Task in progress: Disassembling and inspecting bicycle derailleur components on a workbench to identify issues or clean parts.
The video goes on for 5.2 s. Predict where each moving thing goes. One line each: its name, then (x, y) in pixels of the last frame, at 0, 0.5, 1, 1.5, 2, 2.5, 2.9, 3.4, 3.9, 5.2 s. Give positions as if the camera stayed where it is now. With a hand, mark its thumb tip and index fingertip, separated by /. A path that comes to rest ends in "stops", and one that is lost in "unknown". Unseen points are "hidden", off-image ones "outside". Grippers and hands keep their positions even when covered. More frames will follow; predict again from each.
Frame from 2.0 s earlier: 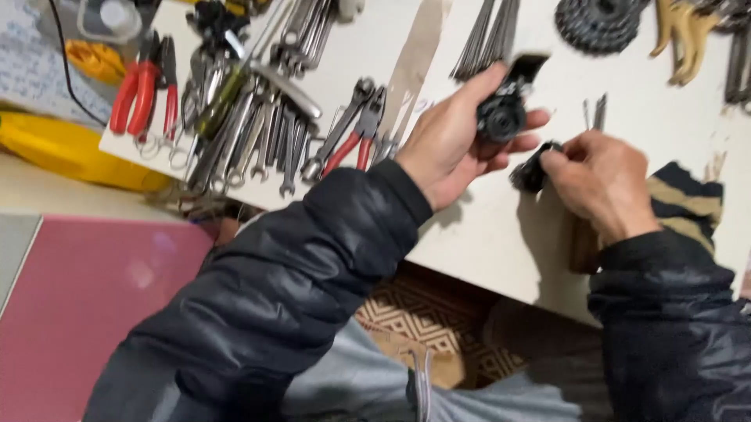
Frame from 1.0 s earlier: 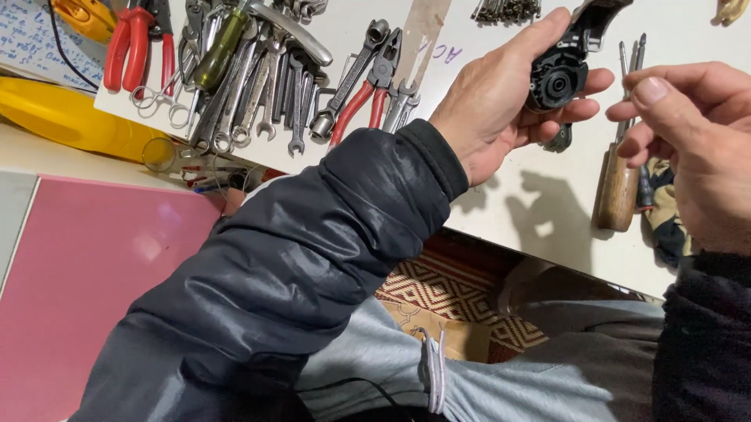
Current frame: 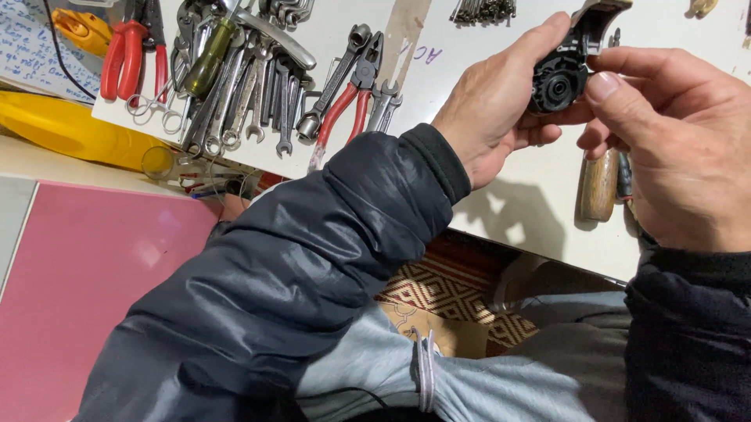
black gear shifter body with metal lever: (567, 64) (556, 57) (538, 51) (542, 42) (556, 48) (563, 54) (563, 57) (561, 61) stops
black ratchet wheel with thumb lever: (559, 89) (545, 82) (527, 75) (533, 68) (544, 73) (549, 80) (550, 83) (551, 85) (545, 84) (544, 89)
left hand: (565, 19)/(579, 63) (557, 14)/(573, 57) (539, 1)/(551, 46) outside/(557, 41) (563, 4)/(576, 53) (567, 14)/(590, 54) (567, 17)/(586, 60) (570, 14)/(583, 62) (561, 20)/(572, 61) (549, 39)/(569, 63)
right hand: (591, 79)/(593, 60) (587, 67)/(577, 58) (565, 61)/(557, 53) (568, 50)/(561, 43) (586, 60)/(573, 51) (595, 66)/(578, 56) (585, 77)/(573, 57) (583, 73)/(579, 62) (573, 70)/(569, 63) (585, 68)/(565, 66)

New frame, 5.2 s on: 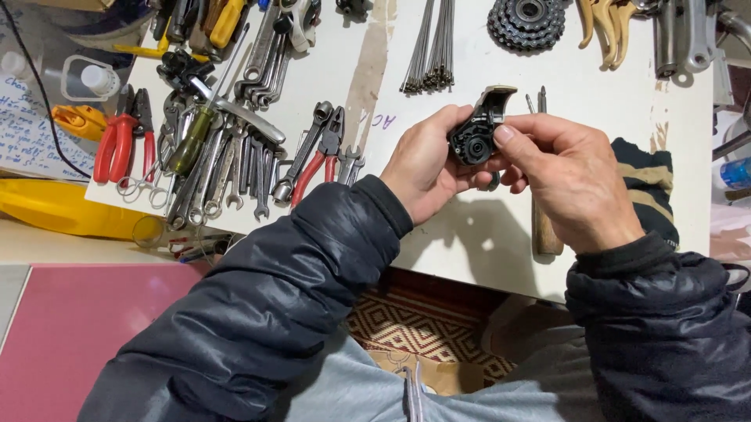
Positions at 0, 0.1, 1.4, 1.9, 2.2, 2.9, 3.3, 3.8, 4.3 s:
black gear shifter body with metal lever: (480, 129) (483, 129) (485, 139) (442, 124) (434, 128) (430, 128) (426, 123) (428, 128) (433, 130)
small black pin-like piece: hidden hidden hidden (524, 122) (515, 138) (518, 139) (518, 150) hidden hidden
black ratchet wheel with thumb lever: (475, 148) (479, 146) (482, 158) (442, 139) (433, 143) (428, 144) (424, 141) (426, 146) (431, 147)
left hand: (470, 109)/(492, 126) (476, 108)/(499, 125) (479, 119)/(501, 133) (429, 105)/(455, 113) (422, 108)/(445, 120) (418, 106)/(449, 120) (413, 105)/(442, 113) (418, 107)/(451, 122) (422, 108)/(455, 125)
right hand: (499, 132)/(487, 130) (500, 127)/(493, 124) (498, 132)/(506, 136) (527, 136)/(530, 138) (526, 148)/(526, 153) (528, 148)/(529, 155) (528, 156)/(529, 168) (499, 170)/(498, 176) (487, 174)/(491, 183)

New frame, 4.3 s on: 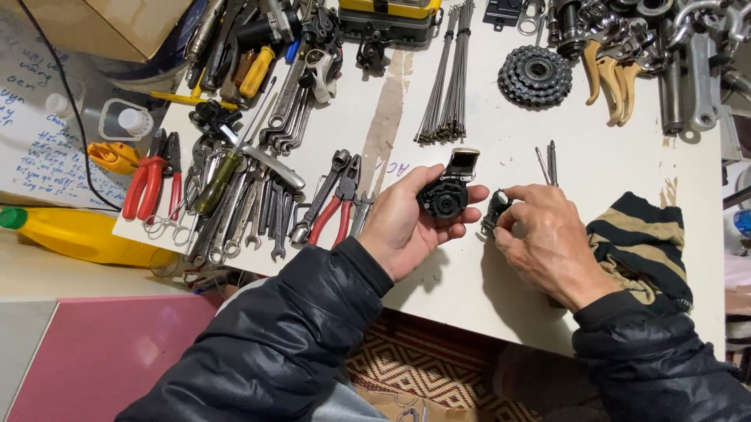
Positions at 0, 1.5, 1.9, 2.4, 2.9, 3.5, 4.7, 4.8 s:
black gear shifter body with metal lever: (448, 188) (427, 166) (429, 171) (434, 173) (442, 175) (446, 177) (461, 178) (454, 170)
black shifter cover with ring clamp: (494, 215) (494, 215) (494, 215) (494, 215) (494, 215) (498, 215) (535, 224) (525, 224)
small black pin-like piece: hidden hidden (526, 191) (515, 176) (501, 174) (498, 167) stops
black ratchet wheel with thumb lever: (446, 203) (426, 182) (428, 187) (432, 189) (439, 191) (445, 192) (458, 193) (452, 186)
left hand: (438, 168)/(469, 182) (414, 146)/(451, 153) (417, 151)/(454, 156) (422, 153)/(458, 159) (427, 154)/(464, 164) (435, 154)/(468, 170) (450, 156)/(483, 172) (444, 146)/(477, 163)
right hand: (499, 227)/(504, 235) (510, 200)/(509, 203) (540, 198)/(541, 203) (529, 182)/(528, 183) (510, 176)/(514, 178) (504, 202)/(514, 201) (530, 209)/(537, 202) (528, 196)/(534, 189)

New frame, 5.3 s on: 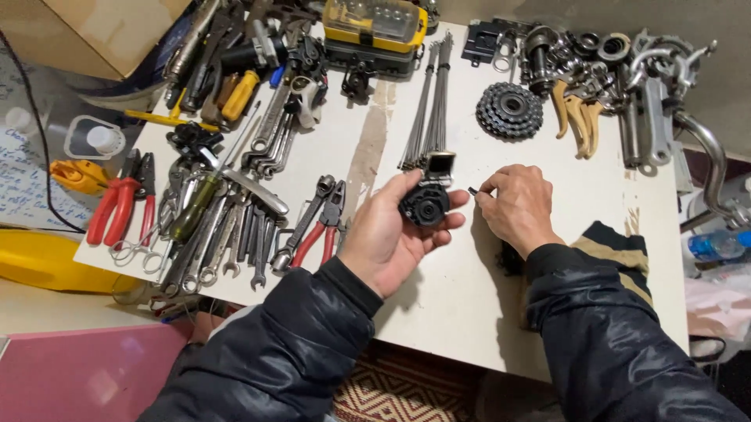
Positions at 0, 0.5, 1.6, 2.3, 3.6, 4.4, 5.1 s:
black gear shifter body with metal lever: (428, 195) (436, 195) (450, 205) (452, 204) (457, 203) (460, 206) (460, 209)
black ratchet wheel with thumb lever: (427, 210) (436, 211) (450, 220) (453, 218) (457, 218) (461, 222) (461, 224)
left hand: (416, 170)/(446, 185) (422, 173)/(446, 191) (437, 183)/(459, 205) (438, 182)/(473, 197) (440, 179)/(476, 201) (444, 181)/(475, 177) (448, 188)/(477, 182)
right hand: (482, 195)/(484, 195) (492, 171)/(496, 162) (473, 220)/(472, 205) (454, 238)/(466, 206) (462, 238)/(477, 204) (464, 243)/(475, 204) (475, 241)/(469, 203)

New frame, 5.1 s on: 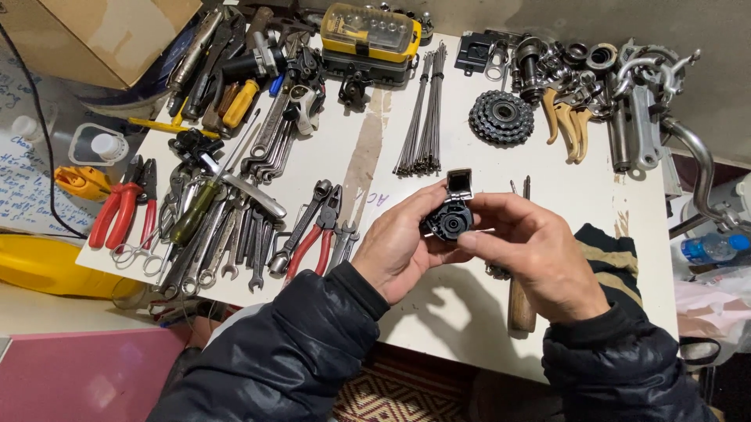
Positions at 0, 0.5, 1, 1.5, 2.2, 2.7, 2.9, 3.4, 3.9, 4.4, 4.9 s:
black gear shifter body with metal lever: (452, 210) (457, 216) (471, 216) (470, 209) (453, 203) (457, 207) (460, 205) (467, 208) stops
black ratchet wheel with thumb lever: (453, 224) (453, 230) (471, 235) (472, 226) (461, 219) (464, 222) stops
left hand: (439, 189)/(468, 183) (452, 189)/(475, 209) (475, 230)/(487, 196) (472, 222)/(480, 186) (459, 211)/(466, 180) (464, 216)/(465, 182) (461, 218)/(465, 183) (454, 205)/(468, 185) (457, 201)/(469, 170) (452, 200)/(468, 175) (455, 203)/(471, 177)
right hand: (465, 239)/(460, 204) (483, 206)/(480, 196) (487, 203)/(478, 198) (501, 199)/(497, 193) (469, 240)/(477, 206) (470, 240)/(479, 213) (472, 243)/(476, 213) (477, 242)/(477, 211) (480, 242)/(481, 212) (480, 246)/(479, 218) (482, 244)/(483, 219)

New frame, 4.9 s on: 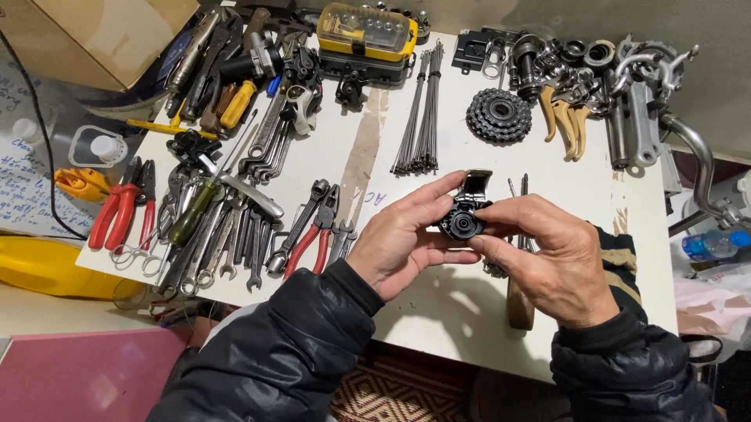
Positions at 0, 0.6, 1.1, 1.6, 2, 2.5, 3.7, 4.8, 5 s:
black gear shifter body with metal lever: (465, 207) (461, 207) (461, 208) (453, 208) (439, 201) (427, 196) (432, 198) (452, 205) (453, 206)
black ratchet wheel with thumb lever: (464, 223) (459, 222) (460, 223) (481, 207) (496, 183) (474, 179) (478, 184) stops
left hand: (450, 200)/(466, 174) (446, 199)/(464, 175) (448, 203)/(467, 178) (443, 196)/(459, 175) (424, 189)/(436, 165) (412, 182)/(424, 161) (418, 185)/(430, 164) (437, 198)/(460, 178) (440, 200)/(462, 182)
right hand: (476, 241)/(478, 216) (475, 241)/(474, 216) (476, 240)/(476, 216) (490, 229)/(497, 201) (503, 195)/(511, 178) (485, 186)/(483, 169) (499, 176)/(500, 159) (460, 230)/(459, 212) (463, 229)/(460, 214)

